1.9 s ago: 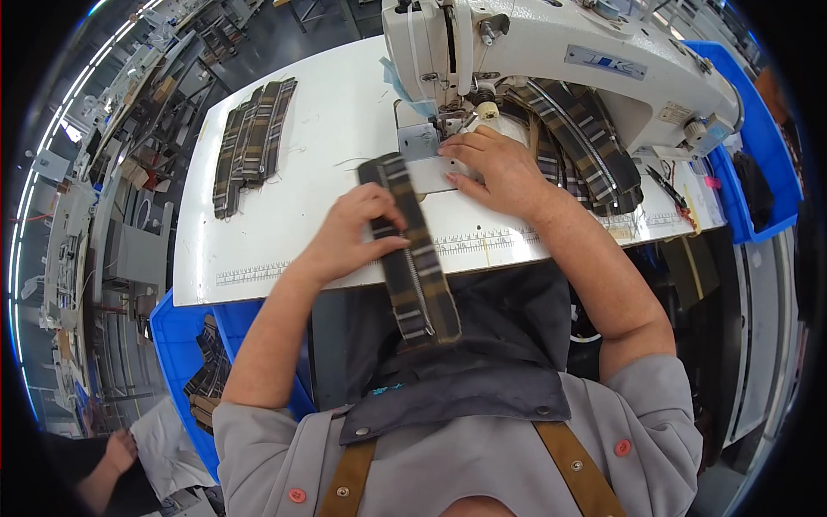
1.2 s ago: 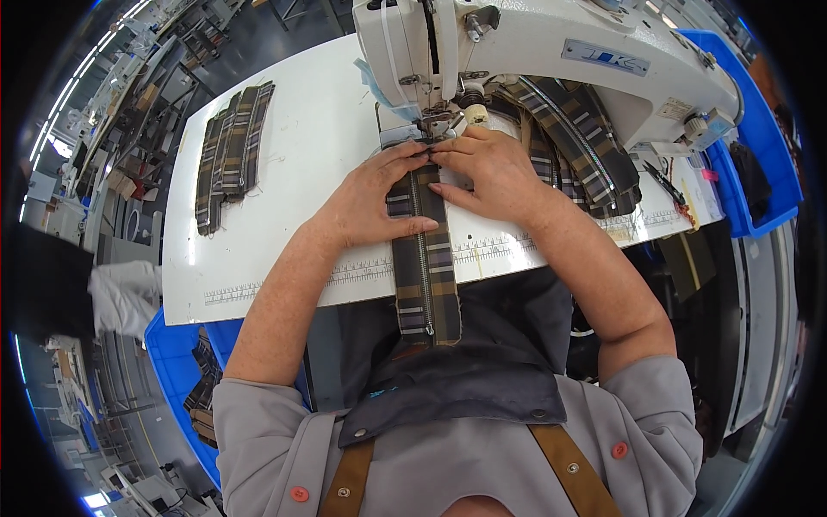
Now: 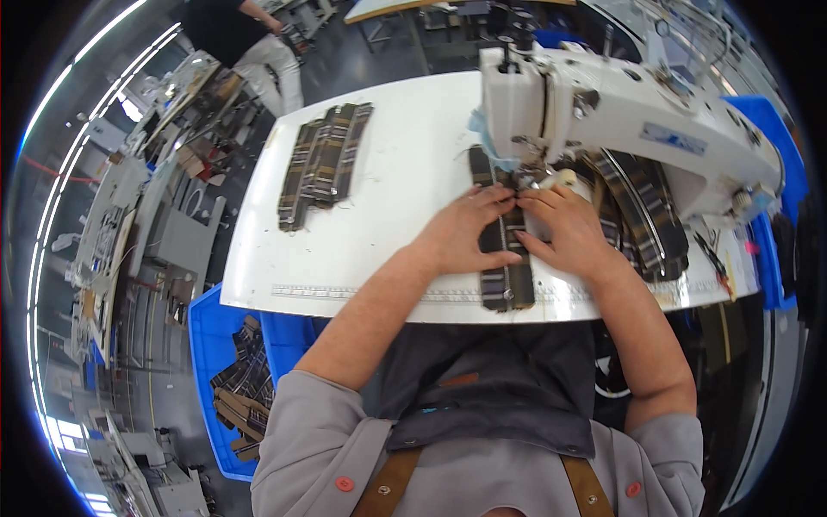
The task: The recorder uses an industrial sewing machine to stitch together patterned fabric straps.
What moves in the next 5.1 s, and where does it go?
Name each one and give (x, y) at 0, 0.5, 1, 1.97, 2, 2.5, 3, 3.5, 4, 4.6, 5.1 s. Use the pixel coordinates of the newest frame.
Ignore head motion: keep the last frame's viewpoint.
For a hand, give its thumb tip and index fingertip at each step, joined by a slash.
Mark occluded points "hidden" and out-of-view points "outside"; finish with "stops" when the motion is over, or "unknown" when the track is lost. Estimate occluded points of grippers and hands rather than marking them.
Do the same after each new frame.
plaid fabric strap with zipper: (501, 230) (485, 182) (478, 151) (349, 123) (333, 130) (319, 160) stops
plaid fabric strap with zipper: (643, 209) (643, 209) (643, 209) (643, 209) (643, 209) (643, 209) (627, 191) (640, 203) (532, 290) (498, 291) (509, 286)
left hand: (513, 263)/(506, 204) (507, 254)/(506, 209) (496, 214)/(503, 195) (367, 168)/(374, 159) (350, 175)/(357, 164) (496, 265)/(491, 217) (498, 265)/(492, 219) (497, 266)/(494, 218) (513, 213)/(500, 189) (493, 220)/(484, 197) (500, 222)/(498, 192)
right hand: (521, 236)/(523, 205) (518, 233)/(517, 200) (517, 231)/(519, 203) (520, 226)/(518, 201) (518, 226)/(516, 201) (549, 213)/(551, 196) (615, 205)/(637, 167) (644, 181)/(654, 177) (544, 289)/(555, 274) (507, 229)/(511, 195) (517, 218)/(525, 203)

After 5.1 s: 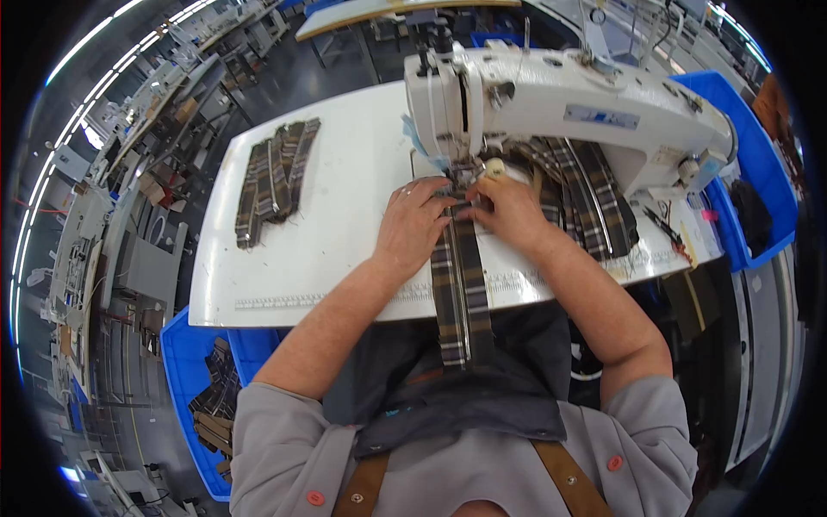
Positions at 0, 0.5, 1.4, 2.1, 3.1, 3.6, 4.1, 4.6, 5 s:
plaid fabric strap with zipper: (457, 279) (458, 286) (450, 275) (443, 227) (419, 160) (410, 148) (364, 218) (447, 267) (447, 279)
left hand: (448, 220)/(444, 192) (455, 242)/(443, 200) (453, 237)/(446, 193) (454, 245)/(444, 195) (444, 211)/(442, 185) (446, 202)/(438, 176) (341, 256)/(342, 233) (408, 257)/(438, 259) (447, 235)/(439, 199)
right hand: (465, 215)/(472, 200) (462, 230)/(461, 207) (460, 227)/(461, 203) (462, 227)/(460, 200) (464, 222)/(465, 200) (466, 220)/(465, 200) (468, 220)/(465, 201) (469, 215)/(464, 201) (463, 232)/(462, 215)

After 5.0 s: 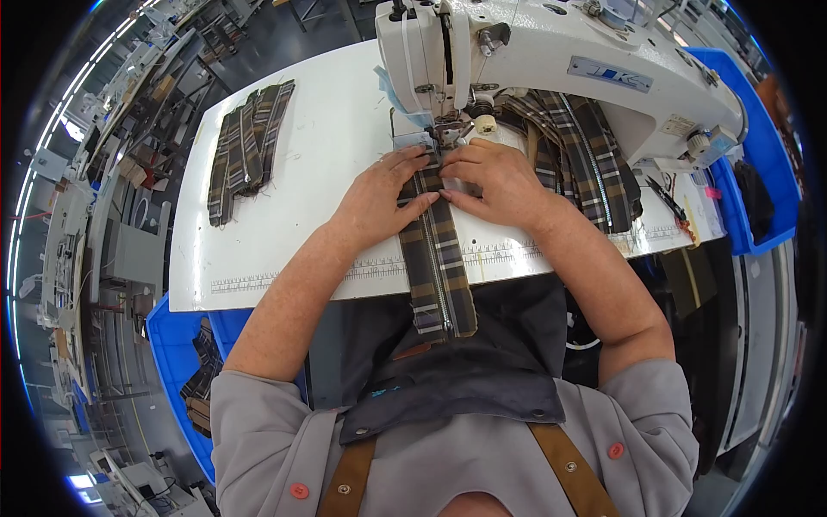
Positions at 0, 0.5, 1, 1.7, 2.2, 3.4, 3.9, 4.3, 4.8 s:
plaid fabric strap with zipper: (433, 248) (433, 246) (434, 239) (428, 173) (415, 143) (359, 125) (348, 141) (267, 121) (253, 145)
left hand: (432, 199)/(424, 160) (438, 198)/(432, 155) (445, 216)/(436, 158) (448, 211)/(437, 156) (444, 198)/(436, 160) (377, 185)/(390, 157) (363, 207)/(384, 185) (288, 173)/(291, 164) (411, 226)/(394, 175)
right hand: (451, 195)/(449, 177) (451, 187)/(449, 163) (450, 198)/(449, 166) (452, 194)/(451, 163) (453, 193)/(450, 163) (456, 184)/(451, 163) (458, 179)/(453, 159) (458, 175)/(452, 157) (524, 146)/(529, 128)

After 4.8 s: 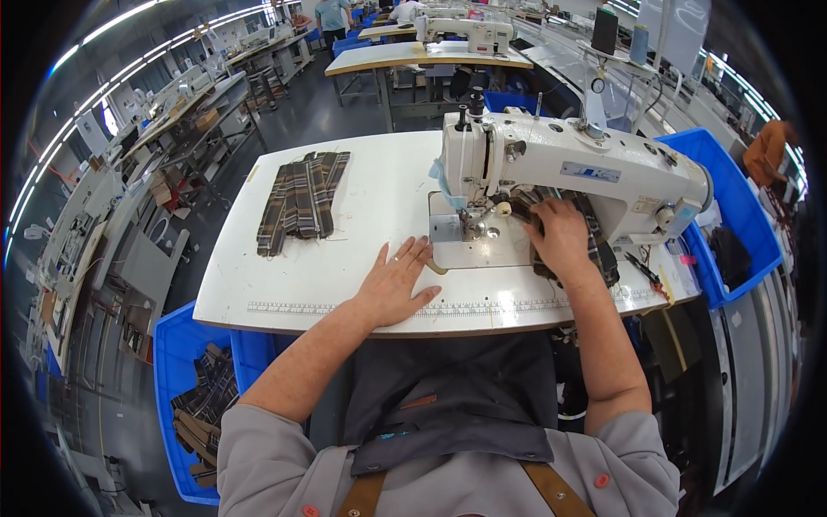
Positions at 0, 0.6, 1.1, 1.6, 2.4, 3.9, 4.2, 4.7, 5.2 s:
plaid fabric strap with zipper: (589, 243) (589, 243) (583, 231) (481, 303) (457, 304) (458, 312) (456, 311) (449, 304) (454, 301)
right hand: (527, 232)/(532, 217) (553, 224)/(573, 206) (583, 222)/(586, 213) (478, 311)/(488, 305) (465, 253)/(464, 238) (480, 244)/(482, 242) (480, 243)/(484, 241) (483, 241)/(488, 233) (471, 267)/(471, 246)

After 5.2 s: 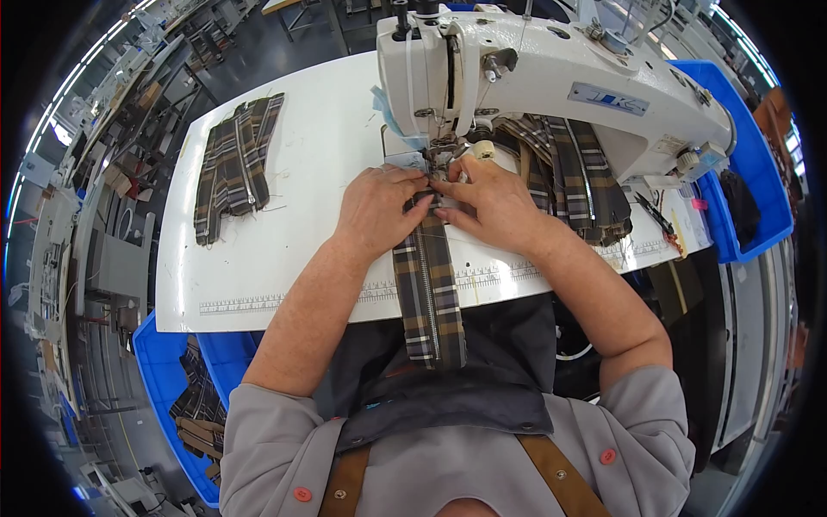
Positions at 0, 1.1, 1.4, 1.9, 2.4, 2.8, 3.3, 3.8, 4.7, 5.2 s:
plaid fabric strap with zipper: (425, 277) (428, 266) (426, 245) (417, 205) (417, 172) (396, 179) (396, 170) (361, 228) (363, 303) (370, 328)
left hand: (426, 201)/(422, 185) (425, 200)/(422, 173) (428, 203)/(423, 173) (425, 199)/(422, 172) (427, 198)/(428, 169) (396, 194)/(403, 167) (397, 183)/(391, 152) (382, 319)/(373, 291) (357, 376)/(353, 381) (373, 359)/(351, 316)
right hand: (445, 216)/(443, 188) (444, 215)/(441, 185) (446, 213)/(440, 181) (442, 213)/(439, 180) (448, 210)/(445, 181) (418, 213)/(426, 196) (415, 202)/(425, 191) (420, 224)/(426, 211) (373, 246)/(363, 189) (381, 229)/(359, 213)

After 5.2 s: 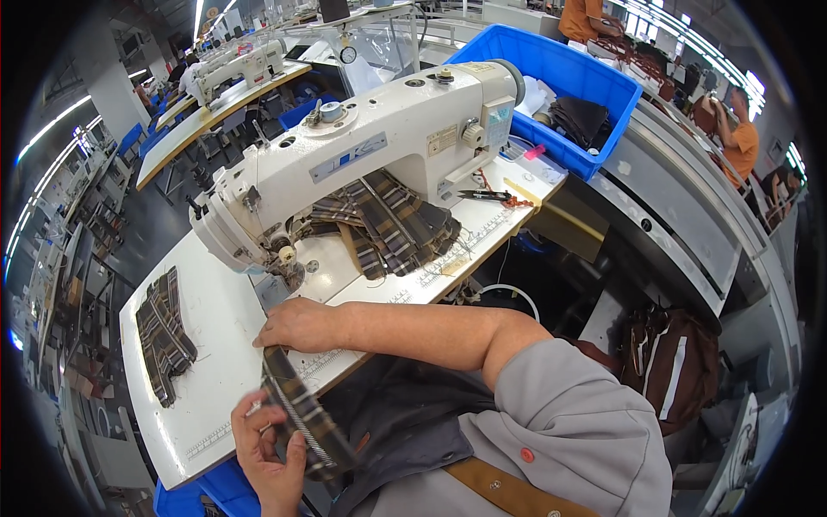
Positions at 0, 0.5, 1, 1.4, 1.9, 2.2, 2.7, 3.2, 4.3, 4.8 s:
plaid fabric strap with zipper: (301, 416) (312, 363) (293, 371) (291, 380) (296, 376) (289, 373) (287, 376) (358, 400) (327, 351) (318, 356)
black thread snips with orange cord: (483, 195) (483, 195) (481, 190) (432, 213) (285, 308) (303, 317) (497, 197) stops
left hand: (303, 433)/(270, 408) (296, 367)/(257, 345) (292, 367)/(255, 322) (284, 364)/(252, 331) (292, 366)/(261, 334) (292, 371)/(250, 335) (290, 382)/(277, 347) (362, 390)/(353, 377) (294, 298)/(285, 288) (296, 308)/(287, 290)
right hand: (279, 342)/(259, 338) (310, 341)/(273, 318) (492, 198)/(487, 189) (449, 220)/(434, 208) (296, 314)/(287, 308) (316, 320)/(317, 310) (494, 204)/(496, 189) (352, 382)/(340, 363) (319, 330)/(302, 298) (309, 323)/(300, 288)

